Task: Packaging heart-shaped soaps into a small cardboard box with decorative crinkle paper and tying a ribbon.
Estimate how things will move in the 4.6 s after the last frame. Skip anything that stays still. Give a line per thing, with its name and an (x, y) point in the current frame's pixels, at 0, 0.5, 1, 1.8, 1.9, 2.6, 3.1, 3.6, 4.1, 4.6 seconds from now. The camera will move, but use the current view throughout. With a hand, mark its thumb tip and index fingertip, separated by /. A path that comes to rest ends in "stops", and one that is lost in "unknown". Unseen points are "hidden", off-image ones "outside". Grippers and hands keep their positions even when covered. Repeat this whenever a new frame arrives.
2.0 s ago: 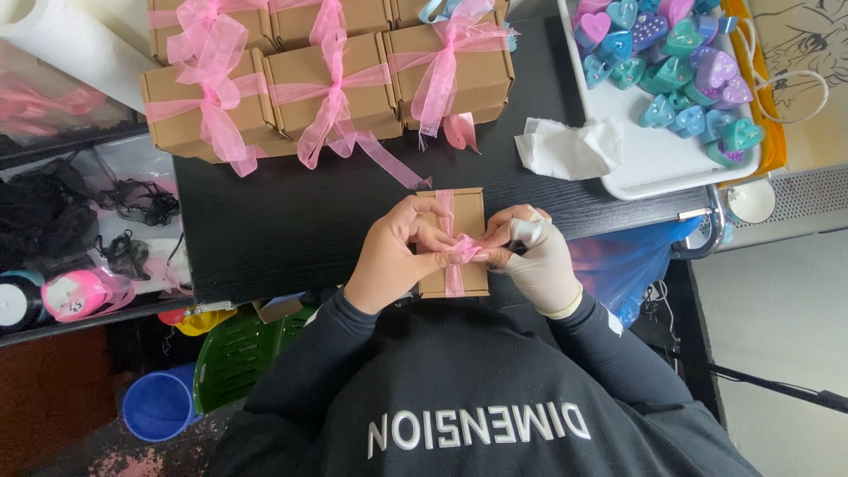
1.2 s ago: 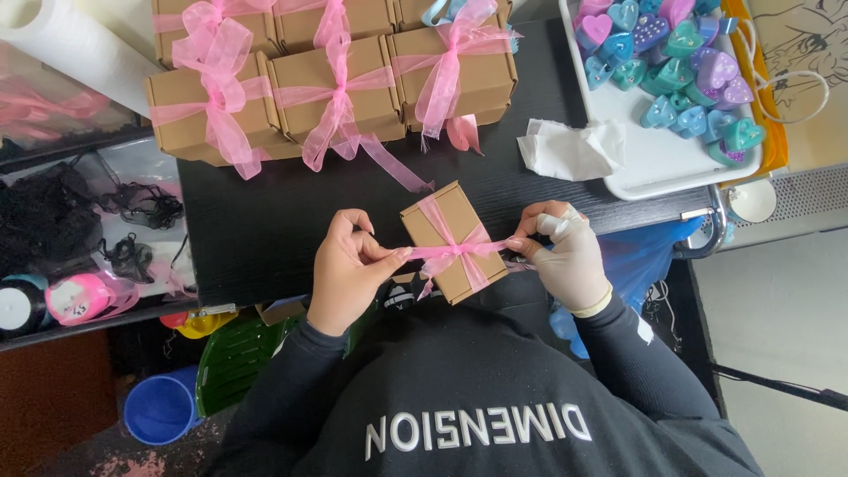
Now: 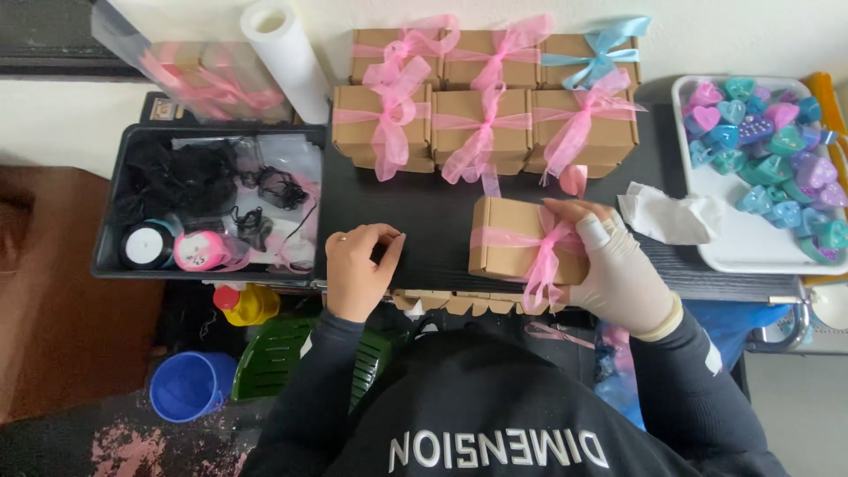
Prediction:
closed cardboard box with pink ribbon: (527, 242) (412, 45) (385, 25) (556, 102) stops
open cardboard box: hidden hidden hidden hidden hidden hidden (568, 304) (617, 335) (559, 301) (525, 240)
left hand: (403, 241)/(397, 241) (399, 247)/(388, 247) (401, 242)/(389, 241) (474, 246)/(465, 248) (496, 248)/(488, 248) (496, 233)/(484, 240) (491, 232)/(479, 239) (483, 243)/(478, 248) (517, 317)/(468, 261) (490, 216)/(498, 203)
right hand: (542, 303)/(549, 205) (456, 79)/(456, 22) (426, 73)/outside (602, 343)/(605, 338) (591, 329)/(590, 327) (533, 265)/(538, 251) (570, 323)/(595, 291) (663, 396)/(625, 298) (553, 355)/(533, 299) (616, 342)/(603, 318)

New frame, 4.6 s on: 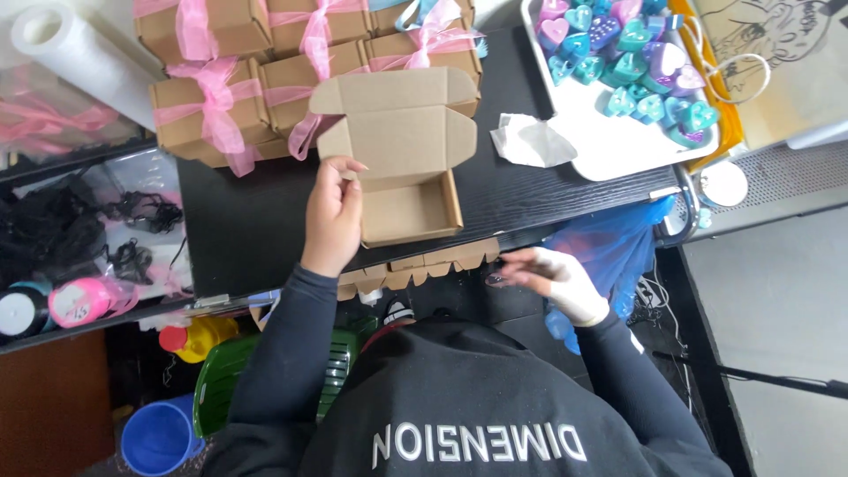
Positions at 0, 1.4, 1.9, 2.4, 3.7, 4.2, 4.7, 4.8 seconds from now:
open cardboard box: (404, 201) (414, 176) stops
bunch of black, white and blue crinkle paper: hidden hidden (481, 272) (500, 271) (517, 266) (524, 267) (552, 243) (554, 240)
blue plastic bag: (612, 249) (569, 240) (561, 239) (567, 244) (573, 238) (586, 234) (551, 236) (551, 235)
left hand: (357, 186)/(361, 171) (479, 269)/(473, 262) (462, 282)/(466, 256) (463, 276)/(469, 253) (457, 267)/(465, 250) (504, 298)/(488, 254) (482, 284)/(473, 270) (482, 283)/(474, 269)
right hand: (522, 280)/(507, 259) (505, 275)/(495, 260) (470, 280)/(475, 263) (502, 274)/(496, 264) (521, 271)/(514, 259) (537, 271)/(512, 247) (557, 235)/(548, 219) (554, 234)/(547, 218)

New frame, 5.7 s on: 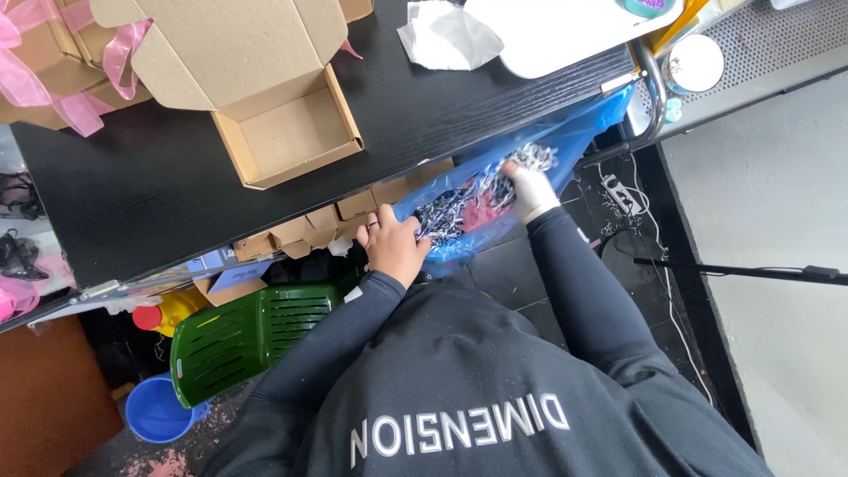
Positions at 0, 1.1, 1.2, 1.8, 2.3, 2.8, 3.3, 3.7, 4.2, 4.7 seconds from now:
bunch of black, white and blue crinkle paper: (521, 170) (536, 173) (534, 173) (486, 201) (571, 169) (528, 200) (419, 262) (341, 283) (297, 266) (285, 207)
blue plastic bag: (497, 183) (498, 183) (499, 183) (534, 167) (488, 196) (504, 184) (524, 194) stops
left hand: (428, 241)/(417, 231) (428, 226)/(409, 212) (427, 227)/(410, 209) (449, 241)/(442, 230) (434, 237)/(428, 221) (449, 244)/(453, 223) (356, 217)/(416, 223) (342, 300)/(343, 226) (300, 261)/(298, 233) (229, 203)/(265, 136)
right hand: (506, 170)/(496, 165) (521, 168)/(512, 162) (523, 169)/(509, 163) (502, 181)/(483, 184) (588, 151)/(561, 148) (531, 189)/(511, 184) (391, 257)/(385, 225) (331, 288)/(294, 242) (321, 337)/(336, 293) (298, 273)/(262, 250)

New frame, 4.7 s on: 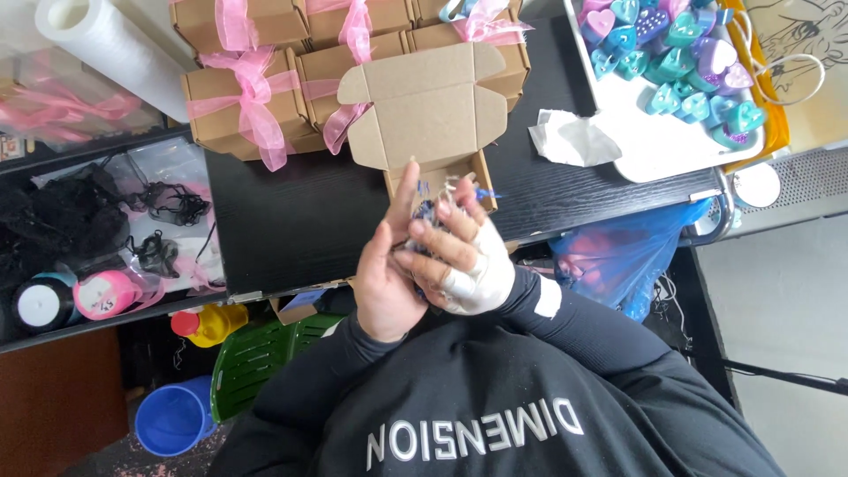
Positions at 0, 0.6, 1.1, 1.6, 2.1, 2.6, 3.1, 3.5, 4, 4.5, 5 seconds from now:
open cardboard box: (437, 175) (437, 175) (437, 175) (437, 175) (448, 189) (443, 185) (442, 188) (444, 190) (451, 187) stops
bunch of black, white and blue crinkle paper: (427, 228) (417, 233) (439, 238) (441, 195) (461, 192) (444, 191) (441, 198) (445, 200) (452, 196) stops
left hand: (393, 218)/(422, 169) (404, 201)/(442, 159) (415, 201)/(459, 195) (443, 165)/(438, 147) (485, 241)/(493, 142) (455, 242)/(442, 199) (431, 241)/(421, 207) (436, 234)/(431, 201) (448, 248)/(447, 207) (453, 247)/(441, 195) (424, 244)/(417, 207)
right hand: (416, 284)/(402, 260) (433, 268)/(413, 243) (448, 233)/(425, 197) (463, 259)/(477, 194) (477, 238)/(489, 213) (454, 242)/(460, 200) (465, 246)/(475, 201) (453, 244)/(471, 182) (463, 254)/(470, 204) (460, 245)/(476, 195) (464, 245)/(472, 213)

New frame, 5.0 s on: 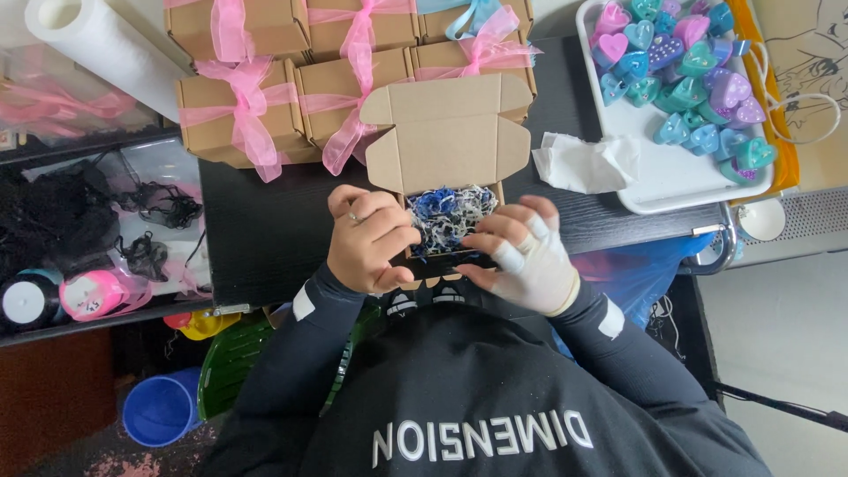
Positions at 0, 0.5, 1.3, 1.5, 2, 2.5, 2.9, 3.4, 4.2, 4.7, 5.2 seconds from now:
left hand: (419, 273)/(414, 231) (443, 270)/(414, 247) (456, 274)/(443, 254) (458, 277)/(444, 253) (452, 277)/(438, 257) (450, 274)/(435, 243) (443, 270)/(415, 254) (440, 263)/(424, 240) (450, 280)/(445, 252) (448, 263)/(447, 225) (448, 261)/(445, 233)
right hand: (460, 270)/(469, 238) (453, 270)/(452, 241) (468, 273)/(486, 235) (469, 262)/(470, 249) (478, 271)/(490, 245) (472, 271)/(487, 228) (473, 267)/(489, 241) (474, 274)/(495, 252) (462, 277)/(484, 227) (460, 270)/(462, 221) (471, 265)/(477, 249)

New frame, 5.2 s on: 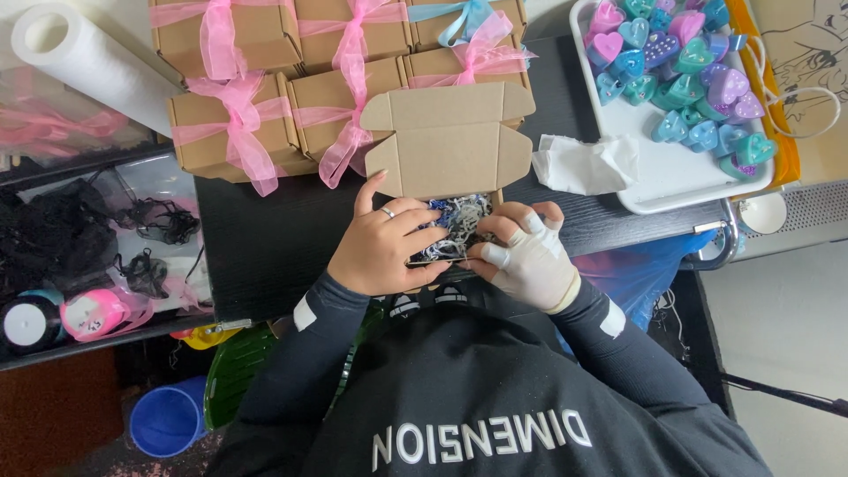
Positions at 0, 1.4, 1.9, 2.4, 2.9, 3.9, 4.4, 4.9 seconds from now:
open cardboard box: (450, 223) (452, 223) (452, 225) (450, 225) (441, 193) (448, 201) stops
bunch of black, white and blue crinkle paper: (453, 228) (454, 227) (452, 228) (451, 225) (442, 202) stops
crumpled white tissue: (584, 163) (584, 163) (584, 163) (584, 163) (563, 173) (639, 179) (649, 194) (647, 197)
left hand: (445, 264)/(441, 236) (447, 276)/(426, 259) (445, 277)/(423, 260) (444, 271)/(415, 257) (434, 243)/(416, 236) (475, 302)/(455, 282) stops
right hand: (469, 267)/(473, 251) (485, 270)/(494, 249) (477, 273)/(471, 249) (473, 273)/(481, 246) (550, 203)/(562, 192) (647, 141)/(692, 122) (648, 165)/(680, 131) (635, 164)/(669, 146)

